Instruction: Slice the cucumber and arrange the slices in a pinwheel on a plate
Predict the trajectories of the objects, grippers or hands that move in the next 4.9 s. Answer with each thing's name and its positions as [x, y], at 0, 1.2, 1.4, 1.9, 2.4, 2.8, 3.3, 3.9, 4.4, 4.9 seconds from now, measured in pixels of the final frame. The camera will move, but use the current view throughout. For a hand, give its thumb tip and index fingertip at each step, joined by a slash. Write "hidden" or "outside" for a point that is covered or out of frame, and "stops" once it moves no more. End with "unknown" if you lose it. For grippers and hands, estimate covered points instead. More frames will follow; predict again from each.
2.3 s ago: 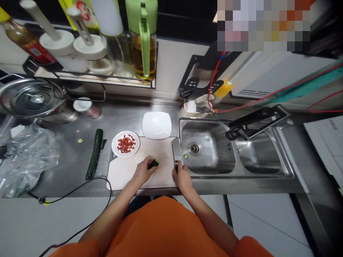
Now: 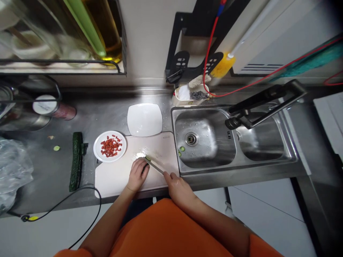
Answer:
kitchen knife with black handle: [155, 166] [149, 158] [147, 156] [153, 158] [156, 165] [156, 164] [154, 162] [147, 157] [145, 156] [153, 160]
right hand: [173, 182]/[165, 176] [162, 170]/[157, 167] [160, 168]/[155, 166] [169, 174]/[162, 170] [172, 181]/[166, 176] [173, 181]/[166, 177] [170, 178]/[164, 175] [161, 170]/[156, 167] [157, 167]/[153, 165] [171, 177]/[163, 172]

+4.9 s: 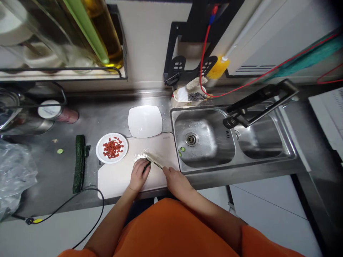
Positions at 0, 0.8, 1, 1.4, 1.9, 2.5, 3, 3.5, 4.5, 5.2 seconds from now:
kitchen knife with black handle: [154, 161] [157, 165] [157, 165] [154, 162] [150, 158] [148, 156] [153, 162] [156, 165] [152, 161] [147, 156]
right hand: [172, 176]/[165, 171] [174, 181]/[167, 178] [173, 180]/[167, 177] [170, 176]/[164, 173] [163, 170]/[158, 168] [161, 168]/[157, 164] [169, 176]/[164, 173] [171, 179]/[166, 177] [165, 173]/[161, 171] [159, 166]/[155, 165]

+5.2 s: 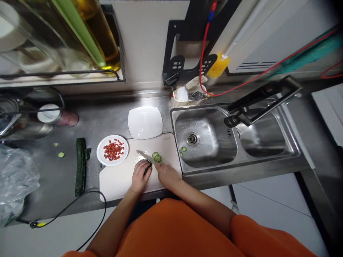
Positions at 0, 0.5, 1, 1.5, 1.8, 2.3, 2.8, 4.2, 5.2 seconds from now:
kitchen knife with black handle: [147, 157] [156, 164] [158, 167] [158, 167] [157, 167] [153, 163] [148, 159] [156, 166] [147, 159]
right hand: [160, 168]/[157, 166] [172, 179]/[166, 176] [173, 181]/[168, 178] [173, 181]/[167, 179] [172, 180]/[167, 178] [167, 175]/[163, 174] [161, 170]/[157, 168] [171, 180]/[166, 178] [160, 171]/[157, 170]

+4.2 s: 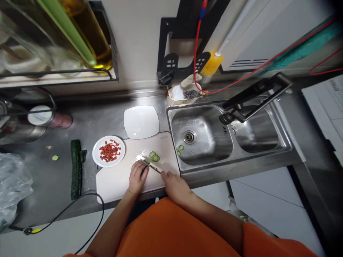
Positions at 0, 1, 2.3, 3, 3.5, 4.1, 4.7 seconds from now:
kitchen knife with black handle: [153, 166] [145, 158] [154, 167] [151, 164] [146, 160] [152, 158] [155, 167]
right hand: [169, 178]/[164, 177] [158, 170]/[155, 169] [169, 180]/[164, 178] [166, 176]/[161, 175] [159, 171]/[156, 169] [166, 170]/[161, 166] [170, 181]/[165, 178]

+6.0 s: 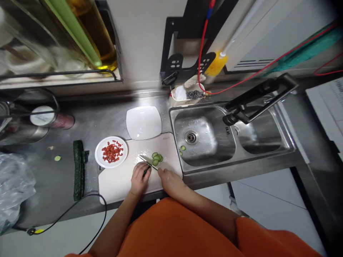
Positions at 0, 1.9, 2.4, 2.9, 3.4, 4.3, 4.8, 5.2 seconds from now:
kitchen knife with black handle: [151, 163] [158, 166] [159, 165] [169, 162] [169, 168] [171, 179] [169, 176] [163, 170]
short cucumber piece: [146, 170] [111, 182] stops
single cucumber slice: hidden hidden hidden hidden hidden hidden [149, 162] [139, 161]
right hand: [165, 175]/[160, 173] [171, 175]/[169, 171] [171, 174]/[170, 169] [174, 169]/[171, 166] [175, 171]/[173, 171] [185, 185]/[182, 185] [185, 186]/[180, 185] [176, 179]/[172, 179]

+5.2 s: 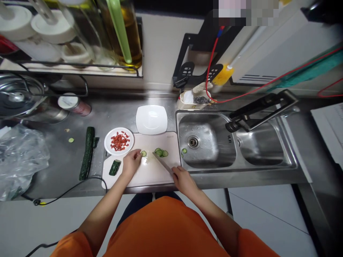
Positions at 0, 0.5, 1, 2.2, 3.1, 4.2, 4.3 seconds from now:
kitchen knife with black handle: [165, 164] [157, 162] [152, 162] [156, 167] [164, 166] [166, 168] [166, 169]
single cucumber slice: [143, 153] [143, 154] [143, 154] [143, 154] [136, 153] stops
left hand: [142, 154]/[141, 151] [143, 156]/[143, 151] [143, 156]/[142, 151] [143, 156]/[142, 151] [134, 154]/[135, 152] [156, 155]/[155, 155] [155, 155]/[155, 156]
right hand: [175, 174]/[172, 174] [168, 176]/[162, 169] [164, 175]/[158, 170] [170, 184]/[163, 173] [179, 183]/[171, 175] [182, 185]/[174, 178] [182, 185]/[174, 178]

